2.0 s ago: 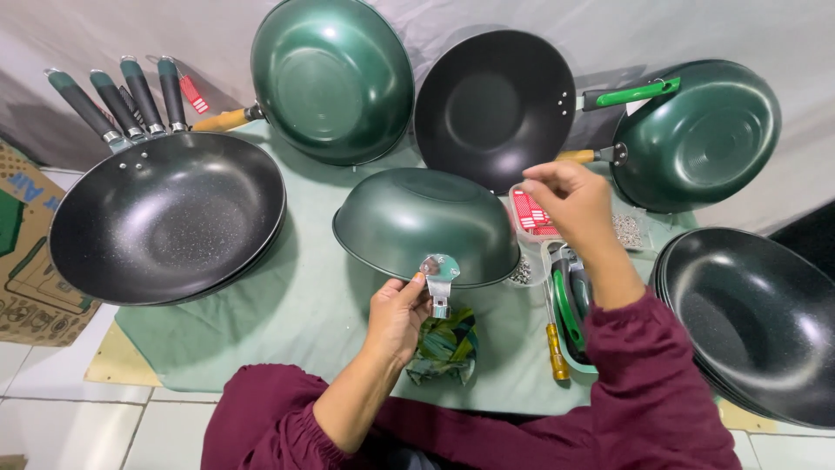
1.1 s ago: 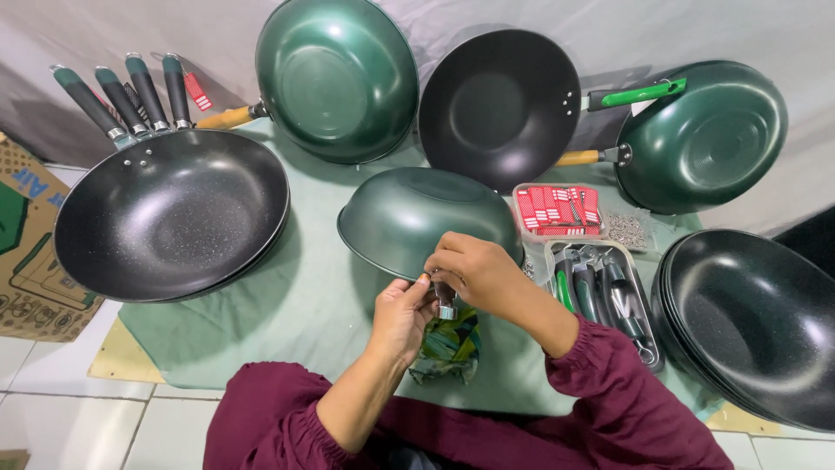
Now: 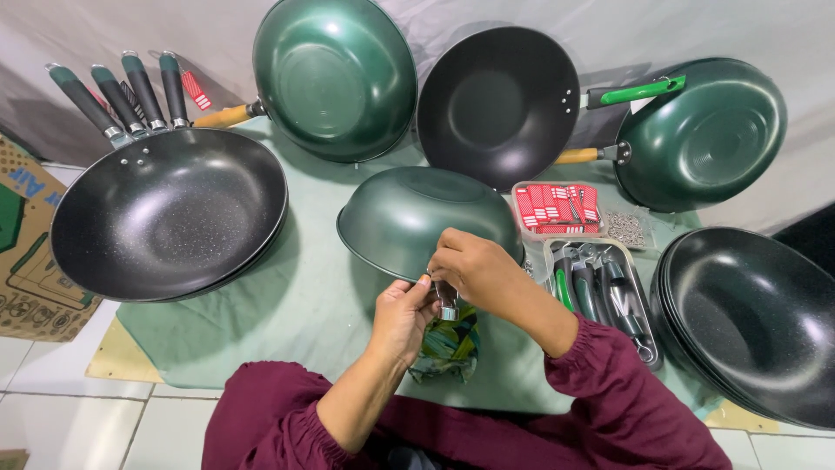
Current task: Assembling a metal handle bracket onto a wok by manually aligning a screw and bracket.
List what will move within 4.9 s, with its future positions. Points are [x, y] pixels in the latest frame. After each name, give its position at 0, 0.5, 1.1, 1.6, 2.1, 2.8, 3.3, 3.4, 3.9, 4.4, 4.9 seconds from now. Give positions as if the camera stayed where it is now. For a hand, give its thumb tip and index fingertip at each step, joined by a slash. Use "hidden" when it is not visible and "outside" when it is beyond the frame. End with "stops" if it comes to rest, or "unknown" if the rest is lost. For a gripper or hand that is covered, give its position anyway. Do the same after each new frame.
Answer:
right hand: [428, 269]/[443, 271] [433, 279]/[447, 268] [439, 266]/[441, 256] [433, 265]/[444, 273] [428, 270]/[448, 269] [436, 267]/[436, 267] [431, 268]/[447, 274] [430, 271]/[446, 273] [442, 247]/[460, 254] [438, 268]/[437, 271] [432, 266]/[448, 275]

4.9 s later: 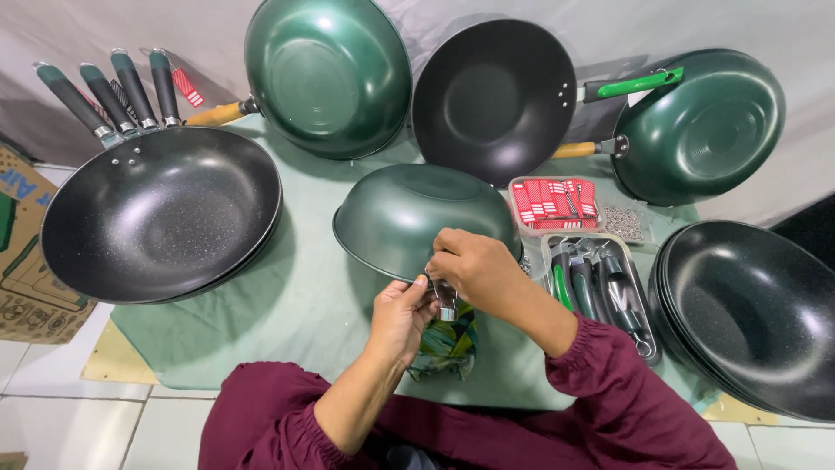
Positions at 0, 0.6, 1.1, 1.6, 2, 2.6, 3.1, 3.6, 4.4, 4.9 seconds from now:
right hand: [427, 262]/[443, 272] [444, 238]/[447, 239] [429, 265]/[434, 268] [424, 264]/[443, 269] [426, 264]/[440, 262] [427, 260]/[431, 270] [421, 265]/[443, 268] [437, 244]/[444, 244] [423, 261]/[440, 268] [420, 261]/[440, 263]

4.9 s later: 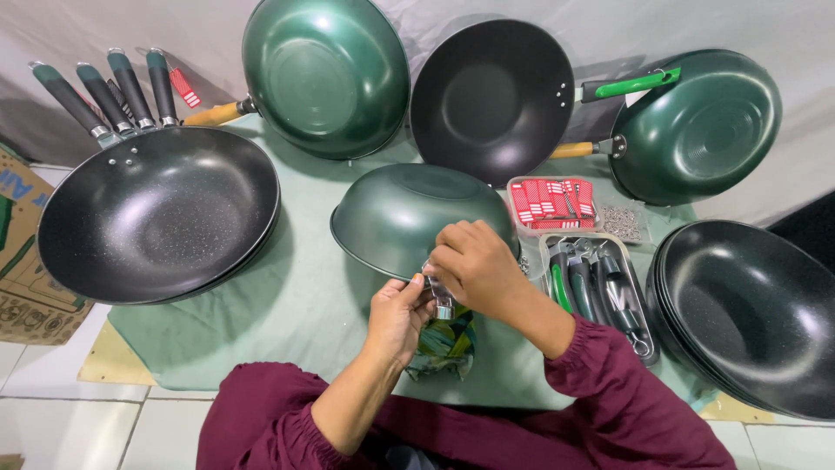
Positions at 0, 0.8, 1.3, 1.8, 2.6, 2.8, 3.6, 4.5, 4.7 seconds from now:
right hand: [420, 261]/[439, 262] [427, 263]/[432, 267] [422, 262]/[440, 266] [440, 240]/[448, 246] [423, 259]/[433, 269] [420, 260]/[437, 267] [417, 261]/[436, 261] [428, 258]/[434, 266] [426, 257]/[436, 265]

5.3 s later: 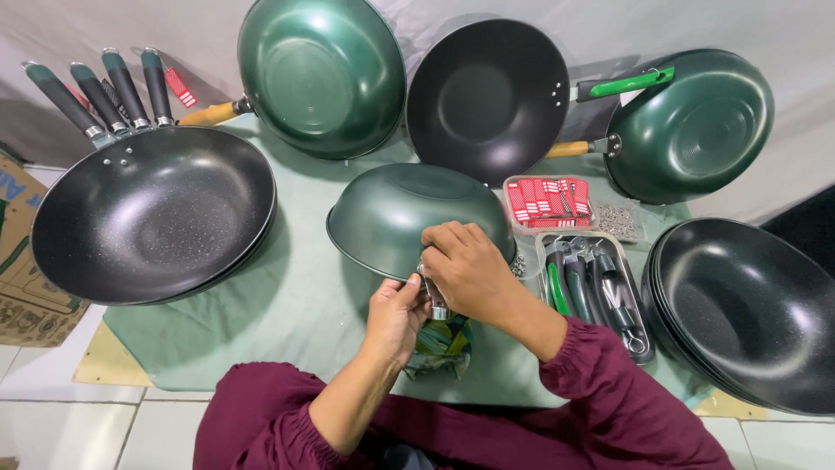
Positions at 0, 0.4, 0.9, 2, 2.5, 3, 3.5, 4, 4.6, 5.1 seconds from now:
right hand: [418, 260]/[433, 260] [444, 235]/[447, 240] [432, 257]/[441, 257] [426, 255]/[444, 256] [448, 271]/[456, 263] [446, 267]/[455, 265] [440, 267]/[447, 258] [434, 258]/[443, 256] [431, 257]/[449, 256] [418, 261]/[430, 263]

